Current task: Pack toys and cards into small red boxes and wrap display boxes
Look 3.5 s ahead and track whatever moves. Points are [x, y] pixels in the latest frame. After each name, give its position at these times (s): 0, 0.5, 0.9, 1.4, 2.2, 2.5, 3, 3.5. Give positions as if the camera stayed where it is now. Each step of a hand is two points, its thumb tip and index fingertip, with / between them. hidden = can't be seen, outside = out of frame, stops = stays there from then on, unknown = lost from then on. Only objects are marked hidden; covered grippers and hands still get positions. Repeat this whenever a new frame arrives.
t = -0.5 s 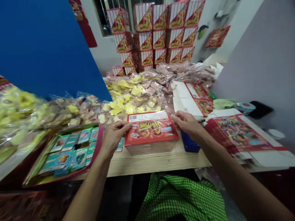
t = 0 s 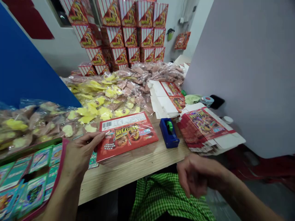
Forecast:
red display box: [128, 139] [129, 138] [129, 135] [128, 138] [129, 137] [130, 137] [129, 138] [134, 146]
left hand: [107, 134]/[105, 133] [106, 144]/[106, 143] [109, 155]/[110, 153] [99, 138]/[95, 133] [102, 134]/[103, 133] [103, 134]/[105, 135] [94, 143]/[86, 137] [98, 140]/[100, 145]
right hand: [185, 162]/[186, 186] [193, 183]/[187, 181] [152, 129]/[146, 125] [165, 120]/[161, 120] [147, 125]/[153, 129] [147, 126]/[154, 129] [157, 130]/[154, 131] [158, 119]/[159, 127]

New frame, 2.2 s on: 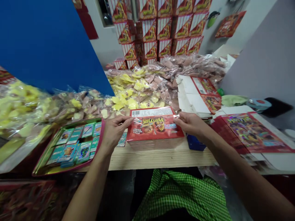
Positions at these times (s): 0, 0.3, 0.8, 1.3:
red display box: [154, 128] [154, 128] [152, 129] [157, 137]
left hand: [134, 120]/[134, 120] [134, 120]/[134, 121] [126, 126]/[119, 120] [130, 124]/[130, 129]
right hand: [173, 120]/[179, 125] [173, 121]/[180, 125] [183, 127]/[179, 128] [186, 116]/[186, 124]

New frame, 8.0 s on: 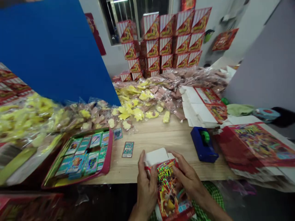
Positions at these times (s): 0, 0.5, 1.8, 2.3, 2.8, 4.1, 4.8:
small red printed box: [170, 189] [169, 190] [169, 195] [166, 199] hidden [159, 151] [159, 148]
left hand: [153, 164]/[144, 153] [157, 166]/[151, 155] [161, 168]/[161, 162] [163, 184]/[165, 175] unknown
right hand: [172, 165]/[167, 154] [174, 165]/[170, 162] [174, 171]/[176, 173] [178, 183]/[172, 183] [216, 156]/[213, 151] [192, 159]/[188, 164] [160, 150]/[161, 131]

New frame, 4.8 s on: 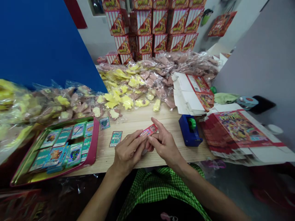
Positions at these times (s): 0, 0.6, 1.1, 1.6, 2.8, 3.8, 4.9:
small red printed box: [147, 136] [147, 136] [145, 143] [145, 140] [151, 138] [154, 140] [153, 143]
pink toy in clear bag: hidden hidden [166, 101] hidden [159, 125] hidden hidden
green-backed trading card: [116, 139] [116, 139] [116, 139] [116, 139] [116, 139] [122, 147] hidden
left hand: [143, 142]/[147, 137] [150, 133]/[149, 134] [132, 136]/[128, 135] [149, 151]/[143, 128] [157, 152]/[140, 129] [107, 122]/[103, 118] [153, 132]/[140, 123]
right hand: [147, 138]/[150, 119] [147, 138]/[152, 120] [161, 112]/[164, 104] unknown

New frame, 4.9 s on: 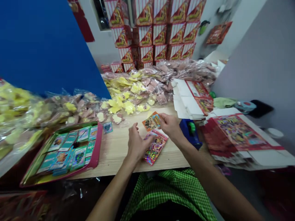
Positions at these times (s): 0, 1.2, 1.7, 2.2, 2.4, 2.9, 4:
small red printed box: [154, 147] [144, 136] [145, 137] [146, 138] [145, 136] [145, 138] [163, 135]
left hand: [154, 136]/[142, 127] [142, 134]/[130, 127] [133, 135]/[136, 132] [138, 140]/[139, 135] [138, 137]/[133, 128] [141, 141]/[143, 136] [156, 138]/[161, 134]

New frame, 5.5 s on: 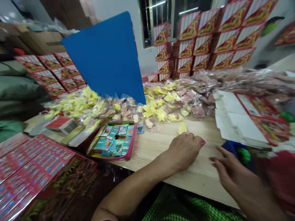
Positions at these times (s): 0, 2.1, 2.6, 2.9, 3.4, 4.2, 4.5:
small red printed box: [196, 144] [134, 120] stops
small red printed box: hidden [191, 176] [192, 200] [188, 209] [186, 210] [185, 209] [186, 152]
left hand: [196, 145]/[196, 143] [175, 160]/[168, 152] [181, 168]/[169, 153] [178, 178]/[174, 174] [176, 179]/[178, 177] [178, 179]/[186, 178] [174, 150]/[177, 146]
right hand: [209, 159]/[212, 145] [202, 164]/[193, 153] [203, 172]/[196, 167] [199, 181]/[198, 184] [196, 185]/[198, 188] [208, 186]/[200, 182] [255, 177]/[254, 176]

